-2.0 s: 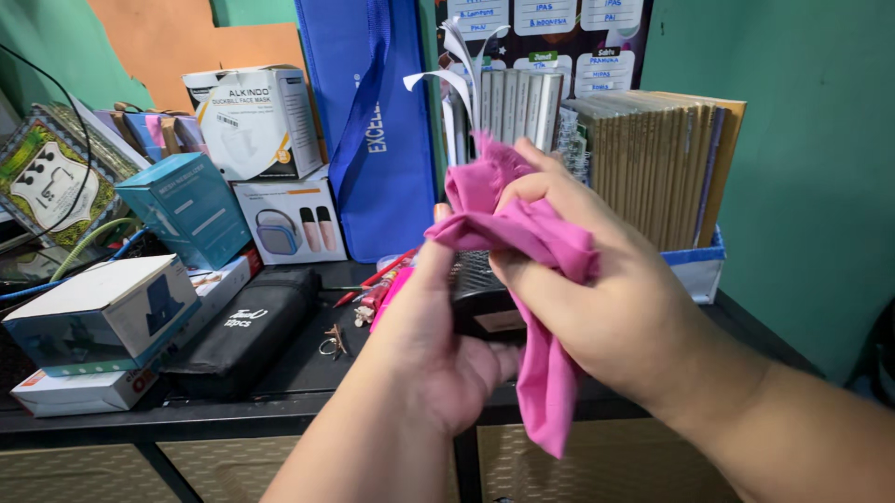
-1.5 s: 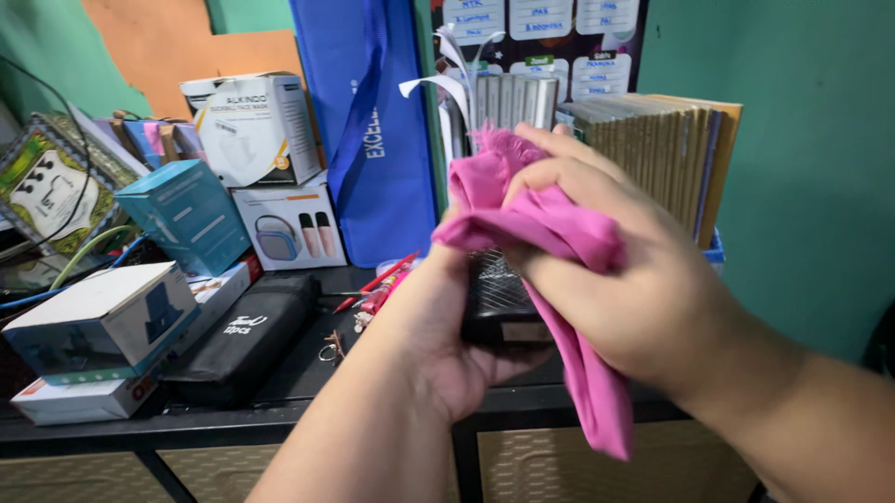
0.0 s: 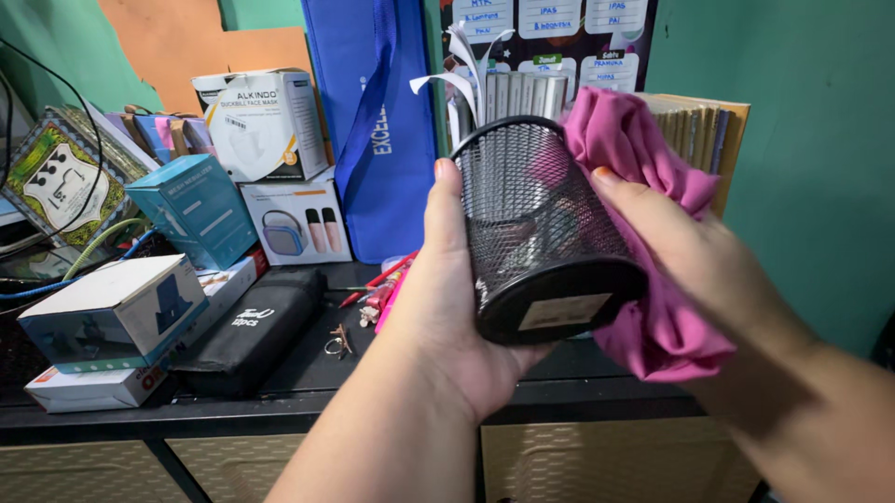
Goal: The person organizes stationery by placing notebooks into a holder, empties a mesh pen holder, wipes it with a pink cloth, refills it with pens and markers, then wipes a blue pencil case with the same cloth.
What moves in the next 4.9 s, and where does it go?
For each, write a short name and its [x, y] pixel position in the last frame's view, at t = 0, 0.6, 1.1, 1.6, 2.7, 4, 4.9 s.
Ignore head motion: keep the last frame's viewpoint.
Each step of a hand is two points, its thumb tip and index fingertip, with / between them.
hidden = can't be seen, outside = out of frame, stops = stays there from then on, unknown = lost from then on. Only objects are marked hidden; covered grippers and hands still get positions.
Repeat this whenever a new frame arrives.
black mesh pen holder: [543, 231] [525, 246] [559, 255] [603, 295] [524, 289] [521, 252] [446, 217]
pink cloth: [650, 224] [614, 232] [671, 174] [689, 367] [679, 205] [575, 207] [513, 177]
left hand: [447, 178]/[548, 206] [463, 152]/[549, 185] [606, 236]/[558, 191] [630, 381]/[598, 188] [565, 252]/[481, 203] [539, 195]/[486, 262] [473, 169]/[467, 218]
right hand: [613, 166]/[583, 148] [576, 187]/[561, 211] [681, 132]/[650, 162] [565, 316]/[559, 345] [688, 217]/[660, 241] [557, 210]/[557, 156] [535, 253]/[534, 204]

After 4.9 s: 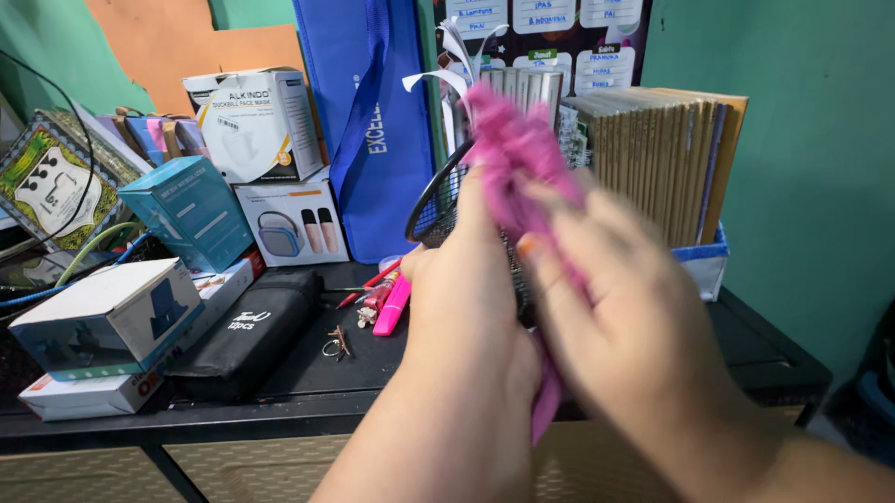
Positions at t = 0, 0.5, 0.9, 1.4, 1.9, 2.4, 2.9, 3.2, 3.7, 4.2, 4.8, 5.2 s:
black mesh pen holder: [450, 217] [478, 198] [556, 304] [338, 321] [341, 326] [358, 320] [345, 324] [334, 321] [331, 319] [323, 324] [325, 331] [338, 324]
pink cloth: [520, 175] [615, 282] [632, 281] [549, 358] [385, 387] stops
clear plastic ruler: hidden hidden hidden [451, 331] [451, 331] [397, 188] [315, 256] [239, 275] stops
orange plastic scrapers: hidden hidden [445, 298] [445, 298] [445, 298] [445, 298] [445, 298] [445, 298] [409, 252] [344, 268] [313, 288] [320, 290]
left hand: [478, 167]/[472, 218] [521, 171]/[422, 189] [558, 247]/[556, 237] [380, 307]/[312, 289] [371, 322]/[330, 294] [388, 327]/[332, 291] [373, 337]/[307, 278] [358, 327]/[296, 277] [362, 326]/[272, 277] [336, 312]/[278, 273] [344, 326]/[305, 294] [347, 333]/[305, 292]
right hand: [542, 253]/[541, 203] [600, 240]/[580, 258] [613, 231]/[572, 230] [591, 364]/[561, 335] [439, 371]/[440, 319] [460, 147]/[457, 157] [351, 225]/[329, 199] [405, 242]/[397, 234] [426, 248]/[438, 246] [364, 245]/[325, 243] [318, 271]/[295, 265] [370, 241]/[355, 234]

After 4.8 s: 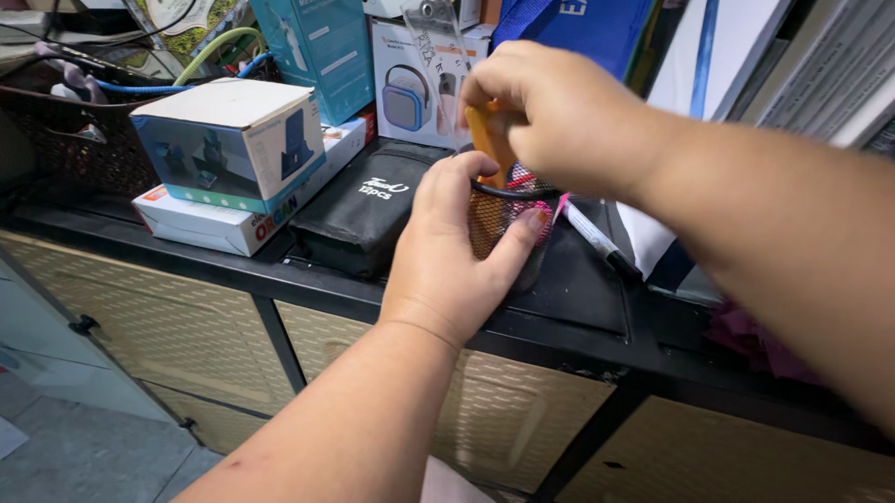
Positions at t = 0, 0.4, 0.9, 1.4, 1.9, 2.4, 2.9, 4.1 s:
orange plastic scrapers: [488, 154] [465, 152] stops
pink highlighter: [554, 210] [554, 210] [551, 227] [616, 63] [540, 156] [491, 179] [513, 167] [513, 167]
white marker with black cap: [598, 240] [598, 240] [598, 240] [598, 240] [598, 240] [598, 240] hidden [504, 158]
left hand: [538, 216]/[488, 158] [537, 227]/[481, 157] [536, 225]/[432, 112] [541, 226]/[437, 120] [540, 228]/[443, 121] [530, 231]/[460, 124] [530, 229]/[466, 140] [533, 232]/[466, 131]
right hand: [498, 132]/[472, 114] [566, 111]/[545, 95] [571, 233]/[555, 214] [600, 82]/[600, 52] [545, 144]/[532, 133] [496, 163]/[490, 121] [600, 234]/[578, 215] [492, 138]/[469, 89]

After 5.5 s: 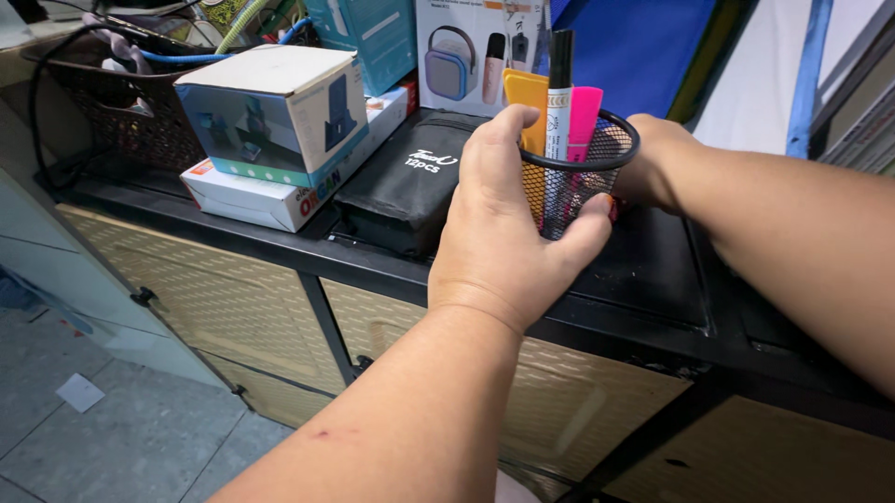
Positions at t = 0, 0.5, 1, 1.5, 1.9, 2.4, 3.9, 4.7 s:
black mesh pen holder: [576, 179] [583, 172] [579, 167] [579, 171] [580, 173] [575, 170] [550, 168] [558, 164]
light blue pen: hidden [656, 24] [772, 7] [748, 68] [743, 196] [793, 111] [486, 97] [486, 97]
red pen and brown brush: [686, 171] [686, 171] [686, 171] [686, 171] [686, 171] [686, 171] hidden [737, 4]
left hand: [600, 207]/[520, 102] [607, 205]/[521, 99] [607, 204]/[518, 98] [605, 203]/[517, 100] [607, 203]/[521, 99] [606, 204]/[512, 92] [581, 200]/[471, 74] [586, 196]/[479, 71]
right hand: [589, 181]/[597, 179] outside outside [751, 136]/[701, 124] [742, 142]/[690, 164] [803, 21]/[737, 52] [603, 186]/[598, 172] outside

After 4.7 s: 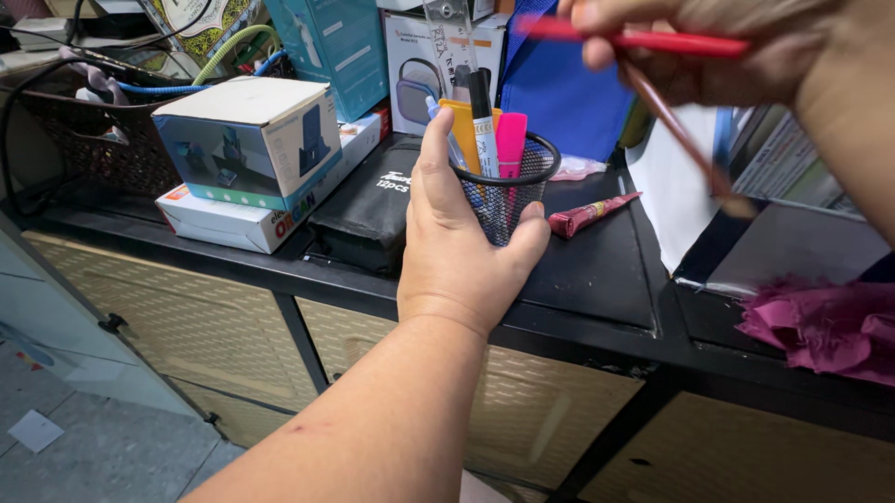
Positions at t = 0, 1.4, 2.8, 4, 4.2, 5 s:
red pen and brown brush: [643, 59] [525, 125] stops
pink correction tape: [576, 169] hidden hidden [679, 20] [577, 90] [511, 177]
left hand: [535, 217]/[435, 110] [530, 215]/[432, 113] [534, 213]/[420, 111] [536, 218]/[428, 121] [537, 216]/[433, 118] [521, 207]/[405, 105]
right hand: [610, 15]/[597, 41] [550, 160]/[540, 154] [539, 188]/[539, 177] [697, 16]/[680, 8] [597, 83]/[569, 54] [562, 225]/[541, 195]

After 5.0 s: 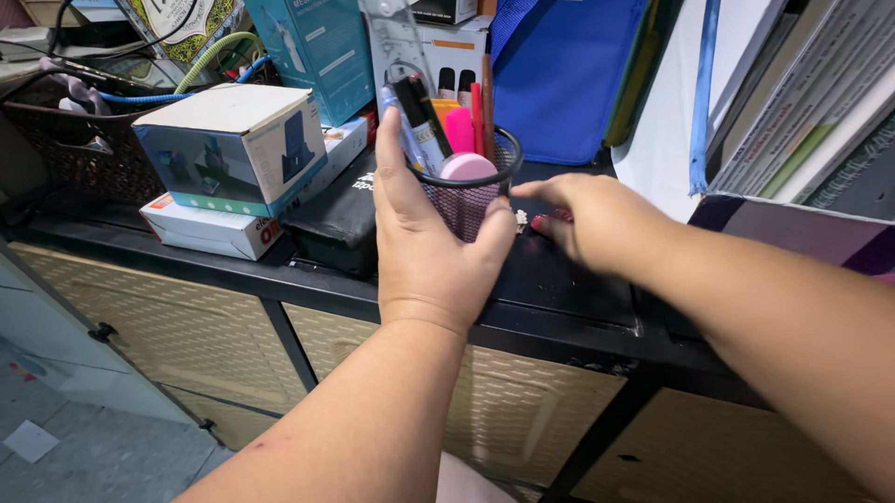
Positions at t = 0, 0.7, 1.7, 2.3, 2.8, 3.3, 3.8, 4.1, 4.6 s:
black mesh pen holder: [467, 193] [471, 199] [480, 195] [480, 194] [483, 194] [507, 186] [568, 188] [558, 191] [564, 196]
small white flower clip: [520, 219] [519, 131] [520, 145] [624, 142] stops
dark red foil cone: [545, 222] [545, 222] [545, 222] [567, 196] [545, 54] [607, 105] stops
small brown clip with metal ring: hidden hidden hidden hidden hidden hidden [474, 213] [489, 169] [516, 88]
left hand: [498, 208]/[378, 108] [501, 215]/[391, 114] [513, 218]/[402, 115] [514, 215]/[397, 116] [518, 211]/[403, 118] [529, 228]/[452, 144] [462, 236]/[457, 159] [463, 234]/[474, 214] [534, 98]/[515, 73]
right hand: [544, 225]/[523, 196] [518, 147]/[529, 131] [528, 120]/[538, 150] [581, 215]/[560, 196] outside/[551, 13] [490, 183]/[598, 73] [559, 185]/[681, 99] [557, 208]/[673, 113] [562, 223]/[601, 165]

